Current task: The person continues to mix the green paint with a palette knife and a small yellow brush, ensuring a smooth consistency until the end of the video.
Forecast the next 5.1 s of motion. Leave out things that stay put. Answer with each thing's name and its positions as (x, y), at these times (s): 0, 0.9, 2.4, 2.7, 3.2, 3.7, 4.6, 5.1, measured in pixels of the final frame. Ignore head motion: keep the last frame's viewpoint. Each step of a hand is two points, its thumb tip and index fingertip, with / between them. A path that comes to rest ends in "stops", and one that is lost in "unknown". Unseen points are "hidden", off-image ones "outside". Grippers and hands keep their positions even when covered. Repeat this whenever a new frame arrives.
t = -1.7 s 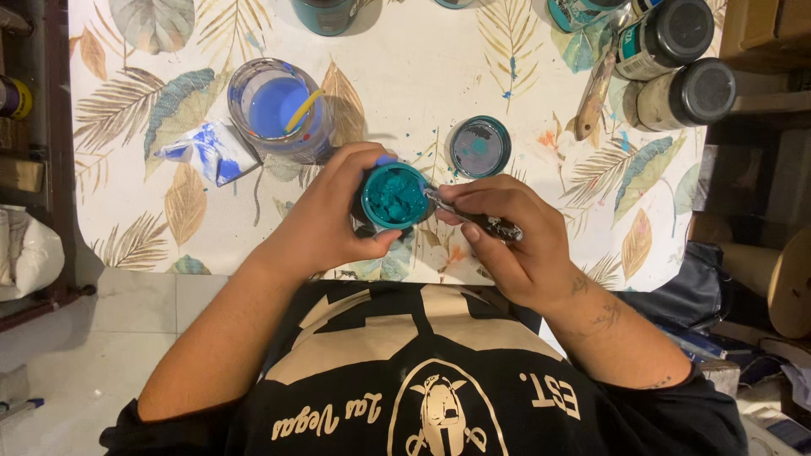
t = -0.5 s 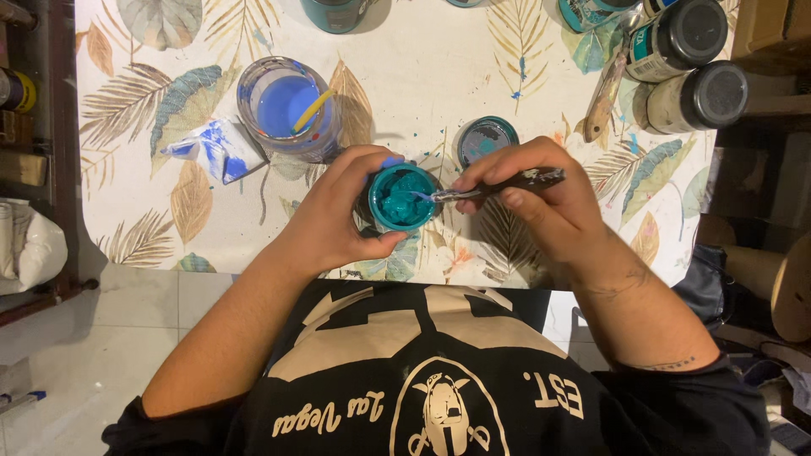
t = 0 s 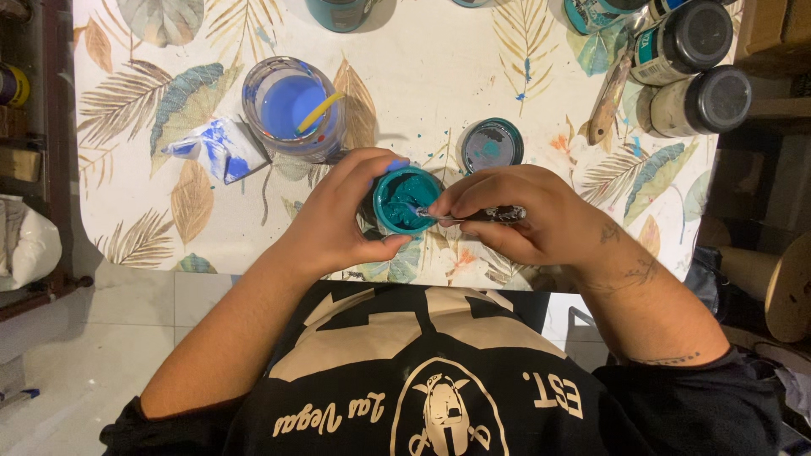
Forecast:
palette knife with dark handle: (475, 214) (472, 234) (464, 220) (461, 230) (455, 227) (437, 236) (464, 219) (462, 235)
right hand: (464, 228)/(456, 220) (449, 239)/(438, 237) (440, 221)/(428, 218) (433, 231)/(426, 234) (429, 225)/(422, 222) (407, 240)/(401, 242) (439, 225)/(426, 221) (429, 236)/(417, 230)

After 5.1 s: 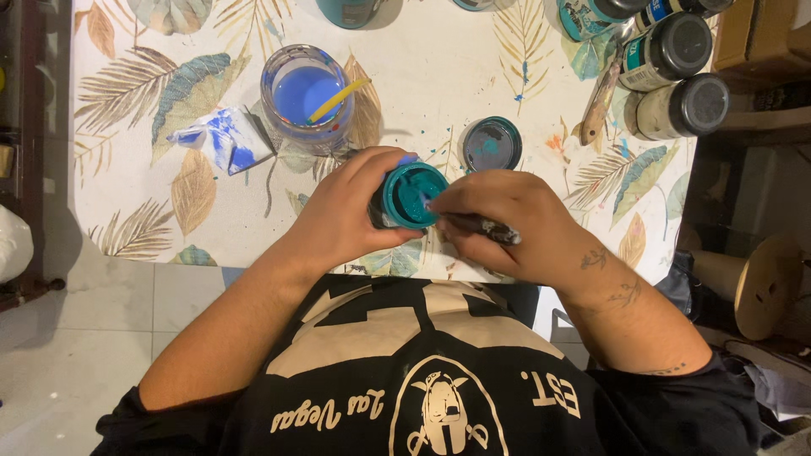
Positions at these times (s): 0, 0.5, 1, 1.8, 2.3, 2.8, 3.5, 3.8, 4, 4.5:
palette knife with dark handle: (473, 223) (468, 217) (483, 232) (472, 205) (462, 197) (482, 198) (470, 218) (462, 231) (487, 210) (465, 220)
right hand: (441, 223)/(429, 218) (434, 220)/(424, 214) (448, 234)/(445, 228) (449, 216)/(445, 214) (433, 205)/(423, 201) (452, 207)/(447, 210) (438, 228)/(437, 229) (427, 232)/(423, 239) (448, 213)/(445, 213) (435, 226)/(433, 230)

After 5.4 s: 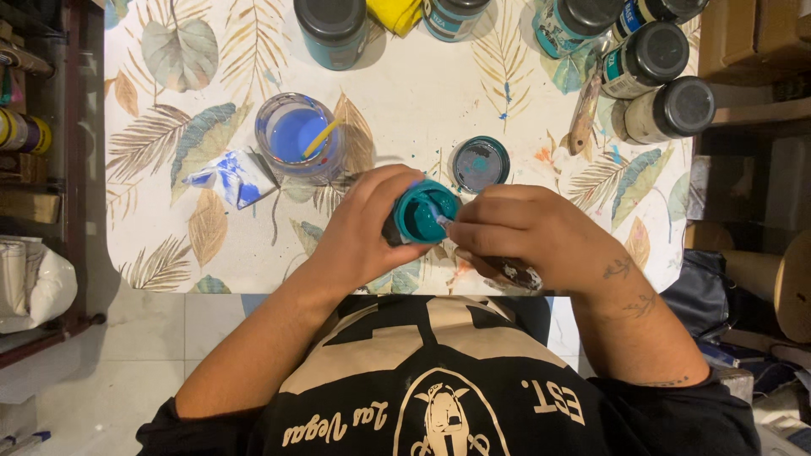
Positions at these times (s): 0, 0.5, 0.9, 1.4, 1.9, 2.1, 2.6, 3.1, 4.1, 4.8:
palette knife with dark handle: (497, 262) (492, 233) (487, 220) (475, 212) (483, 216) (471, 226) (496, 200) (486, 220) (492, 232) (500, 238)
left hand: (436, 249)/(423, 182) (439, 240)/(417, 178) (439, 248)/(421, 180) (436, 249)/(425, 180) (435, 248)/(426, 180) (436, 250)/(426, 180) (437, 255)/(424, 177) (438, 257)/(429, 180) (437, 236)/(421, 183) (437, 231)/(420, 178)
right hand: (460, 245)/(451, 249) (466, 233)/(463, 231) (461, 225)/(458, 215) (446, 217)/(437, 208) (456, 228)/(454, 223) (439, 230)/(441, 231) (476, 223)/(460, 206) (457, 242)/(446, 217) (464, 235)/(462, 225) (463, 236)/(461, 237)

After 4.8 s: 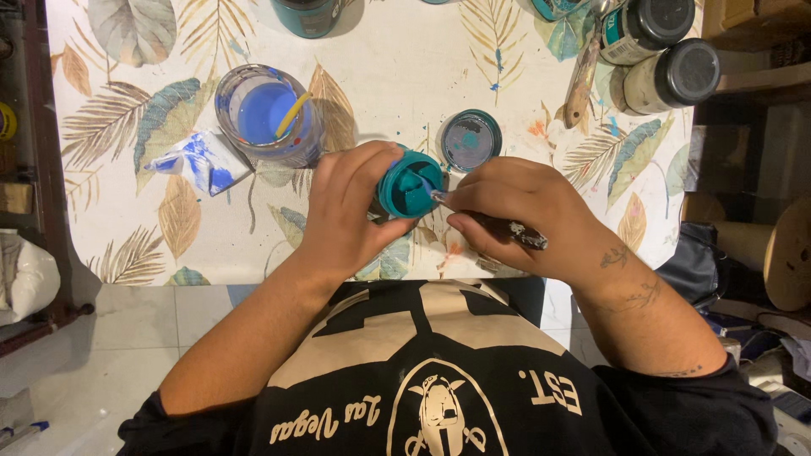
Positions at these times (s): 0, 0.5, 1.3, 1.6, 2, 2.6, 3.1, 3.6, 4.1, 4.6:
palette knife with dark handle: (490, 220) (489, 214) (481, 208) (478, 205) (483, 209) (486, 207) (517, 210) (524, 184) (540, 175) (497, 205)
left hand: (425, 213)/(405, 157) (424, 211)/(397, 157) (425, 212)/(395, 155) (424, 212)/(394, 153) (424, 211)/(395, 153) (420, 205)/(389, 149) (424, 208)/(392, 145) (425, 206)/(391, 148) (423, 209)/(390, 147) (428, 210)/(402, 151)
right hand: (451, 219)/(449, 220) (450, 211)/(448, 215) (446, 207)/(448, 208) (435, 197)/(436, 205) (438, 205)/(443, 217) (459, 212)/(453, 216) (508, 232)/(489, 217) (486, 199)/(496, 193) (523, 158)/(552, 187) (461, 201)/(488, 217)

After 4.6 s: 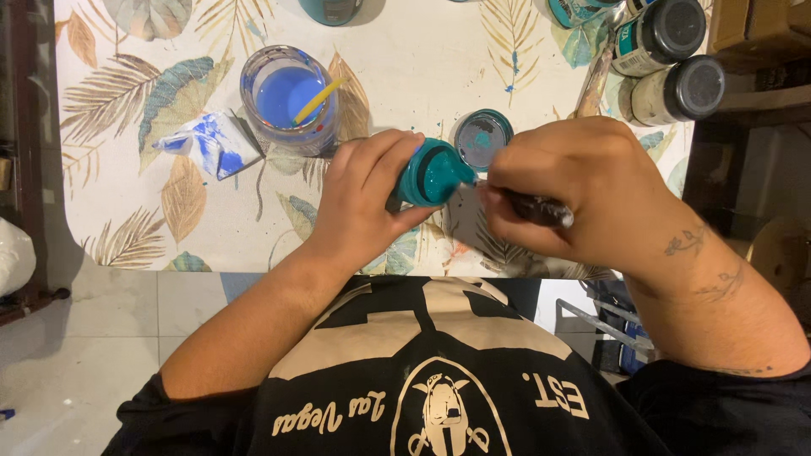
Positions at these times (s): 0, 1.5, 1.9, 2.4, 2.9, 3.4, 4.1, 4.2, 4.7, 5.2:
palette knife with dark handle: (522, 203) (500, 180) (508, 173) (499, 181) (496, 188) (483, 176) (490, 180) (495, 174) (487, 186) (495, 170)
right hand: (485, 197)/(512, 214) (455, 202)/(464, 194) (456, 182)/(465, 178) (450, 192)/(463, 190) (454, 193)/(473, 194) (446, 186)/(461, 188) (453, 194)/(461, 190) (451, 183)/(465, 178) (440, 203)/(451, 195) (449, 180)/(461, 176)

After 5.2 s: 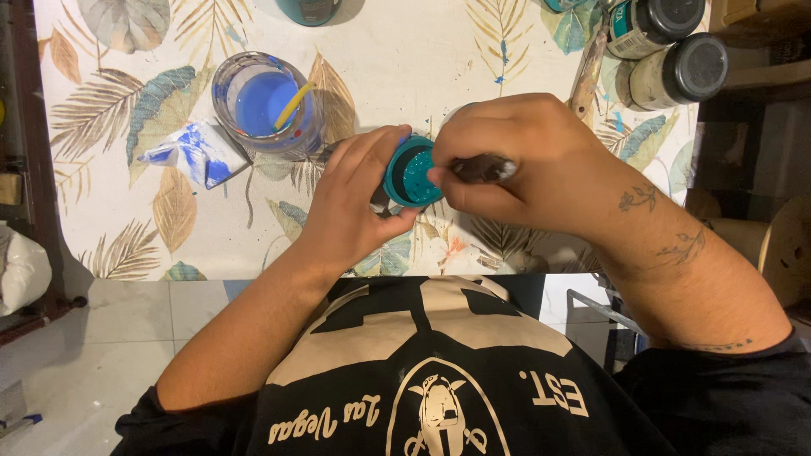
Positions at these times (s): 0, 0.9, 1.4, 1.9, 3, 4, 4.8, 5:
palette knife with dark handle: (476, 168) (471, 169) (477, 162) (466, 198) (489, 210) (462, 198) (489, 201) (472, 218)
left hand: (421, 208)/(409, 139) (424, 211)/(406, 137) (424, 219)/(397, 123) (416, 222)/(408, 140) (416, 202)/(397, 148) (427, 230)/(406, 144) (431, 232)/(412, 155) (429, 234)/(412, 155)
right hand: (430, 182)/(442, 176) (434, 187)/(438, 177) (441, 171)/(448, 169) (436, 218)/(434, 203) (458, 205)/(462, 216) (440, 218)/(426, 195) (462, 215)/(453, 210) (442, 229)/(431, 228)

